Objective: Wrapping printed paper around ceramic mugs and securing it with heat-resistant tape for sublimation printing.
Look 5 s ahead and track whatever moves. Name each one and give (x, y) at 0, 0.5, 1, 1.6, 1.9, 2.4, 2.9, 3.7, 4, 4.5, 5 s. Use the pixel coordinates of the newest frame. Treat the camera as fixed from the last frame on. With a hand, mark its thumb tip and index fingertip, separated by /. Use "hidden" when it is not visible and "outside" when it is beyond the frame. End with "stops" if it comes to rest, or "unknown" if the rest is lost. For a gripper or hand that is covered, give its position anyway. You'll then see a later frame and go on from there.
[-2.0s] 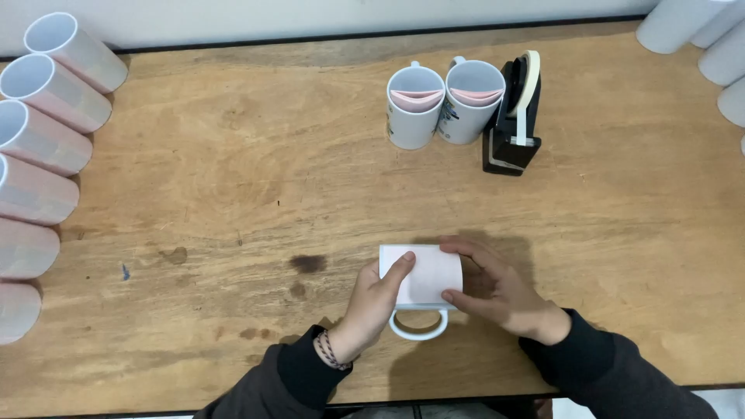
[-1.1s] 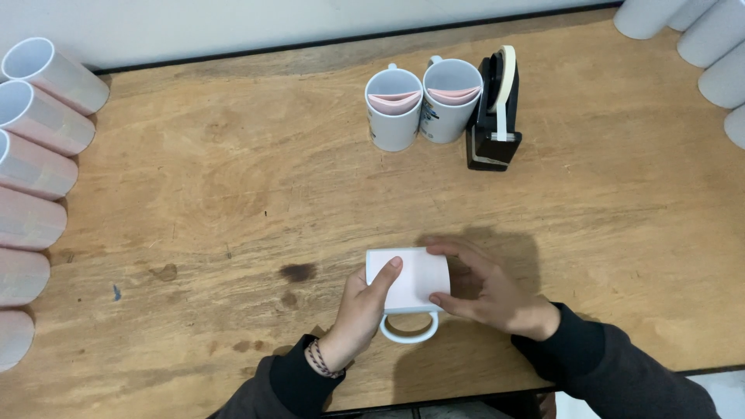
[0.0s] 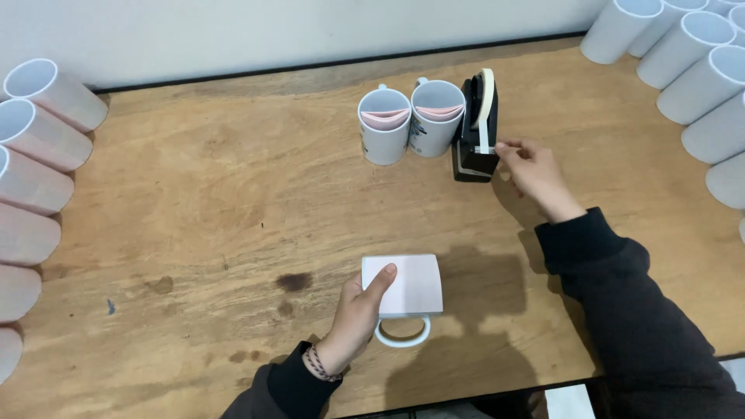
short strip of tape: hidden hidden (484, 160) (486, 179) (423, 235) (405, 249) (403, 254) hidden hidden hidden hidden
right hand: (501, 145)/(499, 143) (488, 135)/(491, 137) (485, 159)/(488, 161) (492, 178)/(491, 186) (432, 239)/(419, 235) (406, 249)/(403, 246) (404, 253)/(406, 251) (438, 287)/(426, 254) (440, 306)/(432, 261) (436, 306)/(430, 263) (432, 287)/(418, 259)

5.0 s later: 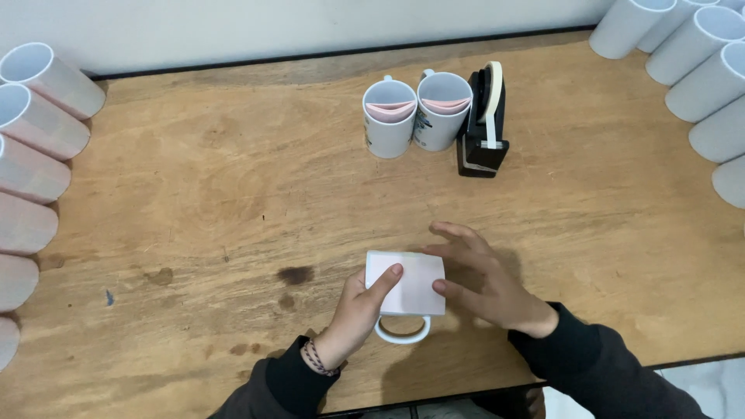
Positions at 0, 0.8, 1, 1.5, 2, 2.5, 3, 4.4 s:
white ceramic mug with paper wrap: (405, 285) (406, 285) (405, 285) (406, 285) (406, 285) (386, 271) (376, 271) (373, 267)
pale pink transfer paper: (407, 284) (408, 282) (408, 283) (407, 283) (407, 283) (386, 267) (376, 266) (373, 264)
short strip of tape: hidden hidden hidden hidden hidden hidden (490, 140) (493, 175)
left hand: (398, 269)/(408, 267) (401, 263)/(411, 273) (402, 267)/(408, 275) (409, 310)/(409, 278) (402, 312)/(404, 275) (391, 297)/(386, 260) (384, 299)/(379, 258) (378, 294)/(372, 255)
right hand: (436, 284)/(422, 254) (427, 313)/(426, 256) (428, 314)/(430, 259) (431, 318)/(433, 258) (430, 317)/(433, 258) (514, 132)/(516, 134) (493, 132)/(498, 140) (495, 171)/(497, 176)

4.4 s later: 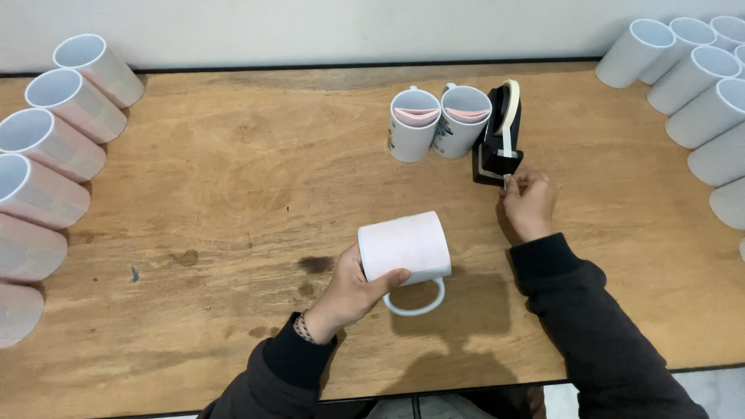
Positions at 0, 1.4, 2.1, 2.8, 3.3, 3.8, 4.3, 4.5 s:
white ceramic mug with paper wrap: (404, 250) (404, 252) (409, 256) (415, 273) (413, 277) (409, 285) (431, 269) (450, 202)
pale pink transfer paper: (404, 247) (407, 251) (410, 254) (415, 281) (411, 286) (403, 298) hidden hidden
short strip of tape: hidden hidden hidden (425, 243) (425, 254) (427, 273) (453, 289) hidden
short strip of tape: (508, 183) (421, 280) (415, 280) hidden hidden hidden hidden hidden
left hand: (408, 275)/(402, 240) (413, 277)/(410, 237) (411, 282)/(408, 240) (409, 308)/(413, 260) (405, 319)/(419, 276) (393, 326)/(403, 303) (449, 311)/(422, 272) (399, 169)/(419, 104)
right hand: (510, 179)/(511, 184) (423, 272)/(429, 275) (424, 286)/(412, 274) (450, 314)/(454, 242) (444, 330)/(460, 266) (429, 348)/(457, 301) (472, 290)/(410, 257) (494, 243)/(428, 183)

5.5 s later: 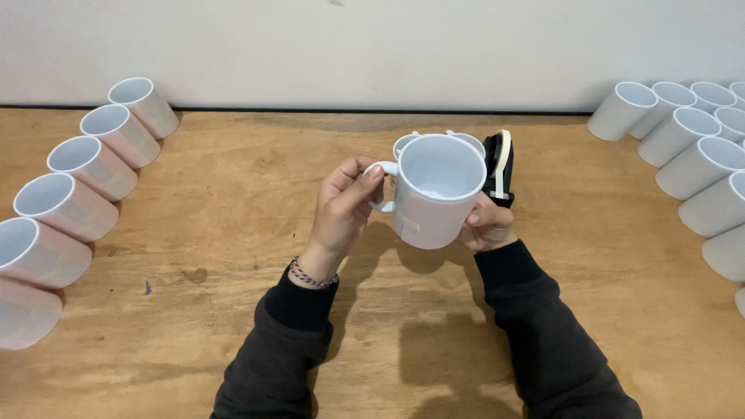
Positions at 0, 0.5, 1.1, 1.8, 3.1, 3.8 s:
white ceramic mug with paper wrap: (438, 191) (420, 238) (421, 275) (461, 209) (472, 241) (319, 216)
left hand: (376, 169)/(384, 166) (362, 173)/(376, 177) (381, 169)/(416, 167) (411, 213)/(419, 170) (430, 303)/(444, 201) (323, 287)/(288, 183)
right hand: (468, 219)/(431, 152) (485, 272)/(440, 175) (438, 306)/(449, 216) (468, 252)/(505, 178) (462, 281)/(505, 194) (443, 236)/(453, 157)

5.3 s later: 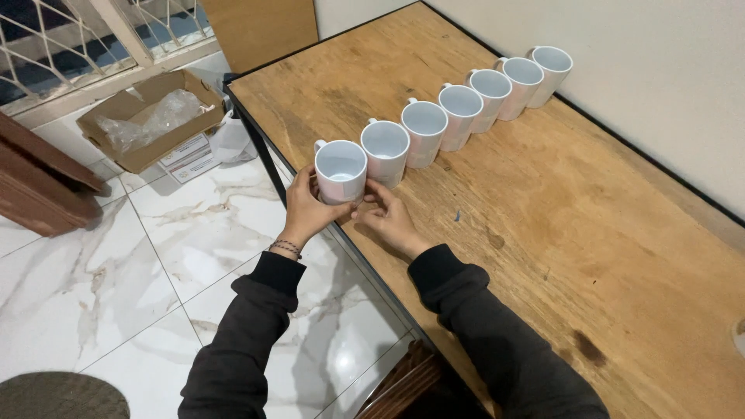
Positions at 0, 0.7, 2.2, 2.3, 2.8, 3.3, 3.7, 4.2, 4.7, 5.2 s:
white ceramic mug with paper wrap: (341, 172) (345, 173) hidden hidden hidden hidden (432, 215) stops
left hand: (356, 205)/(320, 165) (358, 207)/(325, 167) (664, 228)/(630, 221) (647, 198)/(615, 198) (671, 156)/(621, 146) outside outside outside (707, 371)/outside (731, 395)/outside
right hand: (352, 220)/(368, 181) (354, 218)/(370, 182) (659, 250)/(656, 224) (656, 235)/(664, 211) (646, 206)/(693, 171) (735, 242)/outside outside outside outside outside

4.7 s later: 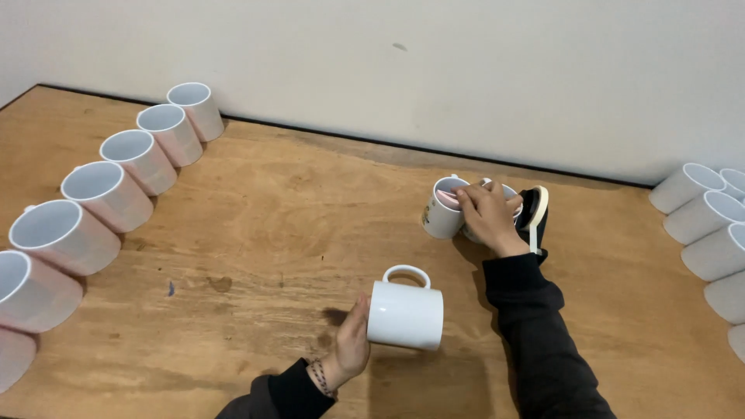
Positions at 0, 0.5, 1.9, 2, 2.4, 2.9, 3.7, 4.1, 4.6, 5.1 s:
plain white ceramic mug: (405, 315) (425, 312) (429, 335) (428, 333) (438, 335) (460, 334) stops
pale pink transfer paper: (449, 197) (452, 193) (425, 332) (422, 331) (434, 338) (443, 348) (440, 357) stops
left hand: (359, 294)/(396, 293) (368, 305)/(409, 303) (403, 329)/(419, 321) (401, 330)/(417, 319) (407, 340)/(423, 326) (424, 341)/(436, 339) (419, 353)/(430, 347) (421, 341)/(442, 350) (428, 352)/(441, 356) (428, 348)/(441, 355)
right hand: (461, 191)/(454, 195) (466, 191)/(458, 196) (395, 311)/(391, 315) (402, 293)/(386, 276) (454, 373)/(459, 332) (468, 368)/(471, 333) (468, 374)/(475, 337) (469, 376)/(473, 340) stops

